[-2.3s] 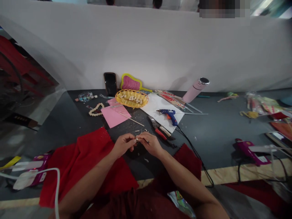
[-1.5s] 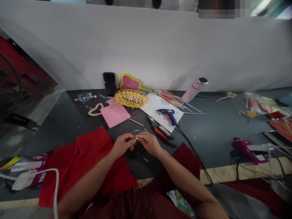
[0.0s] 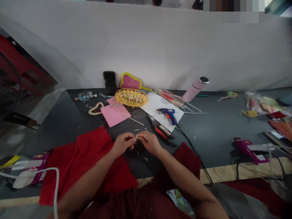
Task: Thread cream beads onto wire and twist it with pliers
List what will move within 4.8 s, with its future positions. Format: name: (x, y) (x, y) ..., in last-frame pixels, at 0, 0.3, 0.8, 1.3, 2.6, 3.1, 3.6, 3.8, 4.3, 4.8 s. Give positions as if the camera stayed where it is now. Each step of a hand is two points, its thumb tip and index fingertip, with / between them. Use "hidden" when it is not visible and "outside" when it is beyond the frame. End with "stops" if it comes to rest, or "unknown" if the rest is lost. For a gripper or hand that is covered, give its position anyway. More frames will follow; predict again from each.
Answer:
small cream bead and wire piece: (136, 138) (137, 138) (136, 138) (136, 138) (136, 137) (132, 132) stops
left hand: (136, 139)/(135, 140) (136, 139)/(135, 140) (136, 138)/(135, 140) (136, 139)/(136, 141) (136, 139)/(135, 140) (131, 134)/(131, 134) stops
right hand: (139, 137)/(136, 138) (139, 137)/(136, 138) (140, 137)/(138, 138) (139, 137)/(137, 139) (139, 137)/(137, 137) (143, 134)/(139, 135) (151, 130)/(143, 130) (148, 133)/(142, 136) (146, 134)/(141, 137) (147, 132)/(141, 132)

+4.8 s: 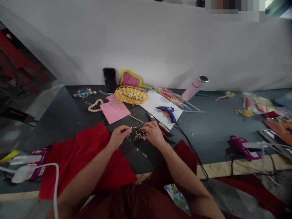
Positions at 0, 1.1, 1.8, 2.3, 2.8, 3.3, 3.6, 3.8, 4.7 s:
small cream bead and wire piece: (131, 128) (136, 132) (137, 134) stops
left hand: (131, 130)/(131, 131) (135, 134)/(135, 135) (137, 135)/(136, 136) stops
right hand: (146, 129)/(141, 129) (141, 132)/(138, 132) (139, 134)/(137, 133) stops

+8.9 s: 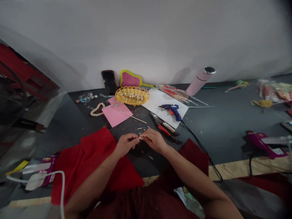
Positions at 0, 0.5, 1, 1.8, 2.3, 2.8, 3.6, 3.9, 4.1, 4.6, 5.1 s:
small cream bead and wire piece: (140, 138) (140, 138) (140, 138) (140, 138) (140, 138) (136, 134) (137, 134) (136, 133) (136, 132) (131, 124) (133, 126)
red and black handled pliers: (163, 129) (163, 129) (163, 129) (163, 129) (163, 129) (163, 129) (165, 127) (192, 118) (179, 127) (149, 130) (147, 133)
left hand: (140, 139)/(139, 141) (140, 139)/(139, 140) (140, 139)/(140, 141) (140, 140)/(140, 140) (139, 139)/(140, 140) (137, 134)/(137, 135) (137, 135)/(137, 137) (138, 134)/(137, 135) (137, 134)/(137, 135) (132, 125)/(133, 125) (134, 127)/(134, 126)
right hand: (142, 138)/(140, 138) (142, 138)/(140, 138) (142, 138)/(140, 138) (142, 139)/(140, 138) (143, 138)/(140, 137) (149, 132)/(145, 130) (165, 129)/(166, 129) (173, 128)/(172, 121) (162, 134)/(161, 131) (155, 137)/(148, 131) (155, 139)/(148, 135)

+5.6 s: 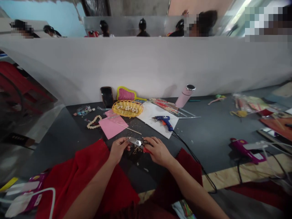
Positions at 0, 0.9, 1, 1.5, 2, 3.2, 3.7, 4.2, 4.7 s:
red and black handled pliers: (141, 145) (141, 147) (142, 148) (143, 151) (142, 148) stops
right hand: (151, 151)/(145, 149) (150, 151)/(145, 147) (150, 151)/(144, 144) (151, 154)/(141, 143) stops

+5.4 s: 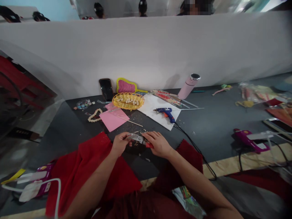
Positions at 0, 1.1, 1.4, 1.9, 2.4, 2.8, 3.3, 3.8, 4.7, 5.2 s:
right hand: (151, 145)/(142, 135) (151, 144)/(145, 141) (151, 144)/(146, 142) (150, 145)/(147, 144) stops

